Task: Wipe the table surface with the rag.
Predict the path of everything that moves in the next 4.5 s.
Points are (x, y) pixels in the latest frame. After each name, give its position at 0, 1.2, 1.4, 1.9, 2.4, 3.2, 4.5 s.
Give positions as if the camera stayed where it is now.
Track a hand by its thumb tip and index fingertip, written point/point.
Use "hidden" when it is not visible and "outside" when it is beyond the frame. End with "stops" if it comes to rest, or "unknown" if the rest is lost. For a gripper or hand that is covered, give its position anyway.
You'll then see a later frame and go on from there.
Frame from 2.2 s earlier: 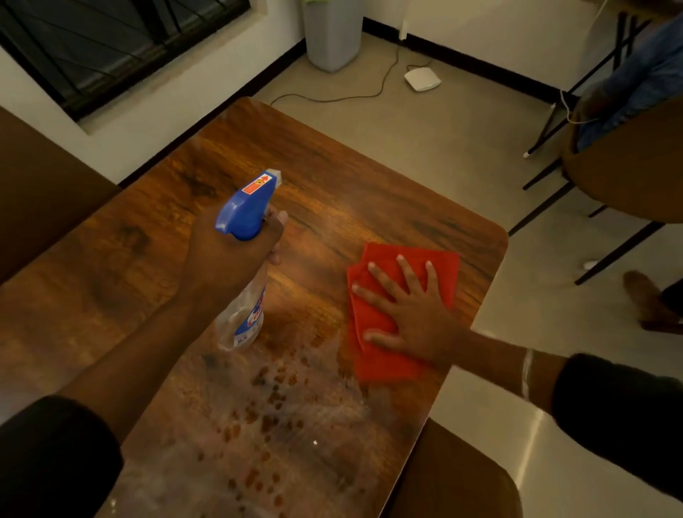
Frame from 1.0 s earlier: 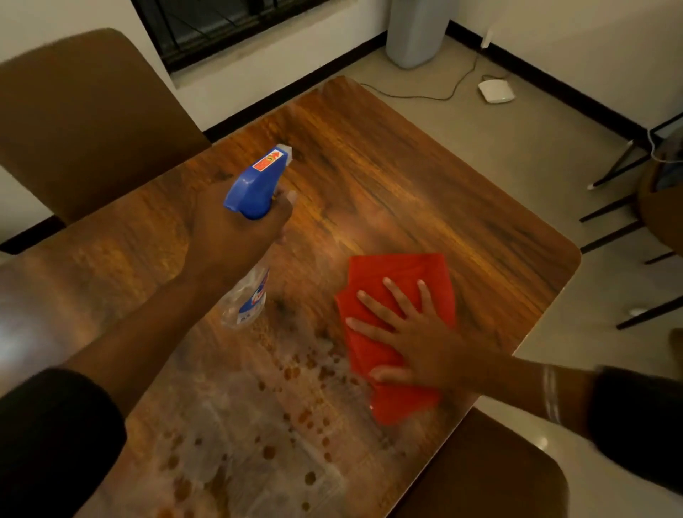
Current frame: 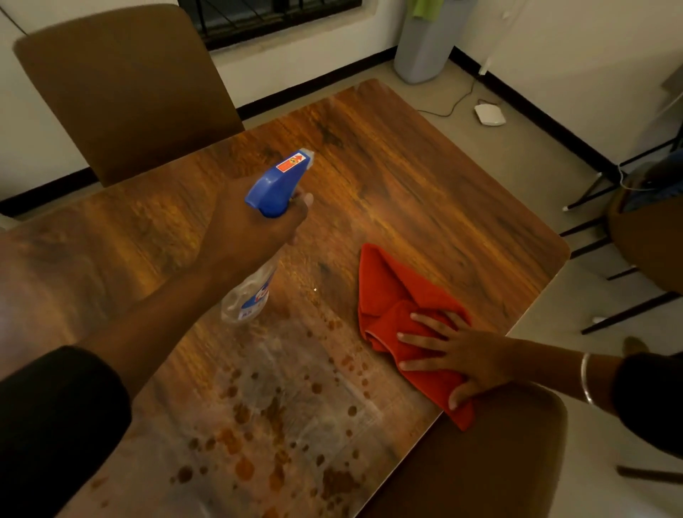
clear spray bottle with blue nozzle: (263, 244) (270, 308) (217, 358) outside outside outside outside
red rag: (413, 326) (349, 294) (352, 321) (314, 320) (288, 353) (224, 399) outside
left hand: (308, 194)/(299, 203) (311, 257)/(293, 275) (263, 291)/(241, 315) (127, 443)/(112, 461) outside outside outside
right hand: (443, 402)/(402, 357) (316, 305)/(302, 276) (321, 343)/(305, 310) (271, 332)/(270, 293) (245, 357)/(244, 321) (174, 406)/(180, 363) outside

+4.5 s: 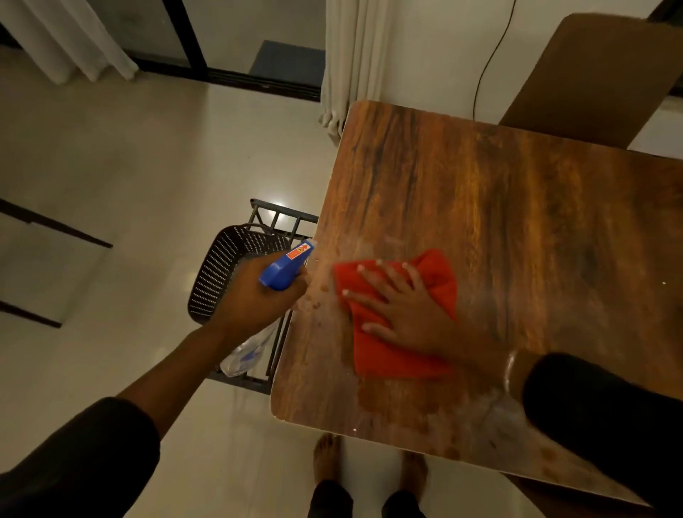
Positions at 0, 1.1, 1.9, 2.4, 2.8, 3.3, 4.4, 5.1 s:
clear spray bottle with blue nozzle: (265, 310) (234, 300) (273, 335) (416, 318) (543, 333) (584, 342) outside outside
red rag: (398, 315) (324, 376) (448, 387) (436, 407) (509, 424) (612, 446) outside outside
left hand: (304, 277)/(298, 283) (274, 266)/(270, 269) (329, 295)/(319, 302) (476, 296)/(464, 295) (620, 329)/(581, 324) (664, 339)/(632, 335) outside outside
right hand: (364, 320)/(350, 286) (279, 404)/(271, 355) (414, 373)/(427, 333) (402, 393)/(418, 351) (478, 387)/(511, 363) (596, 400)/(639, 400) outside outside

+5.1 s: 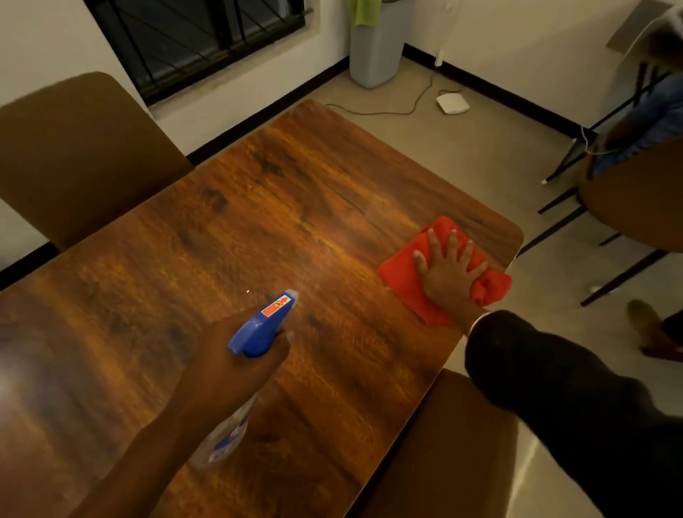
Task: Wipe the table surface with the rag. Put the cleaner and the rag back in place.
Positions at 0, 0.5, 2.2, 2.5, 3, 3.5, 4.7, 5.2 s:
clear spray bottle with blue nozzle: (241, 382) (247, 343) (102, 425) (63, 483) outside outside outside outside
red rag: (442, 272) (451, 301) (391, 271) (232, 368) (195, 392) (216, 372) outside outside
left hand: (288, 334)/(275, 345) (289, 296)/(275, 302) (127, 351)/(121, 359) (92, 406)/(78, 422) outside outside unknown
right hand: (418, 253)/(434, 234) (420, 295)/(428, 263) (351, 269)/(358, 251) (193, 403)/(186, 372) (164, 411)/(149, 375) (185, 385)/(178, 348) outside outside

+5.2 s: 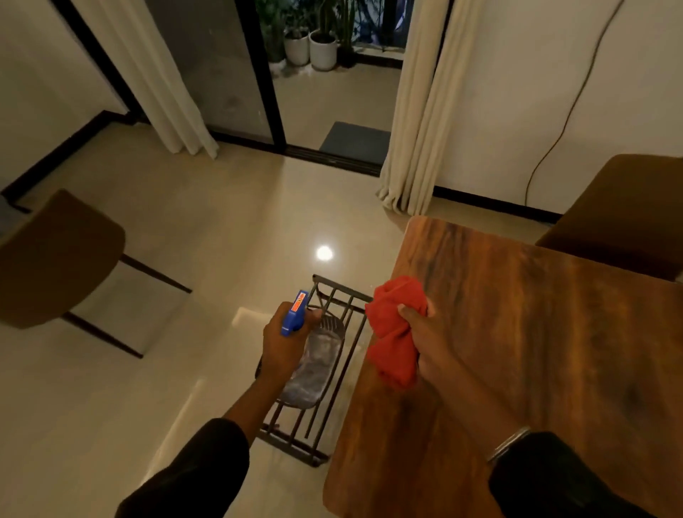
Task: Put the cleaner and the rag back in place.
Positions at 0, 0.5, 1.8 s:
clear spray bottle with blue nozzle: (290, 342) (290, 364) (293, 359)
red rag: (396, 329) (335, 318) (312, 318)
left hand: (316, 318)/(308, 322) (305, 352)/(295, 341) (309, 316)/(313, 299)
right hand: (395, 301)/(415, 293) (340, 301)/(346, 295) (310, 323)/(316, 300)

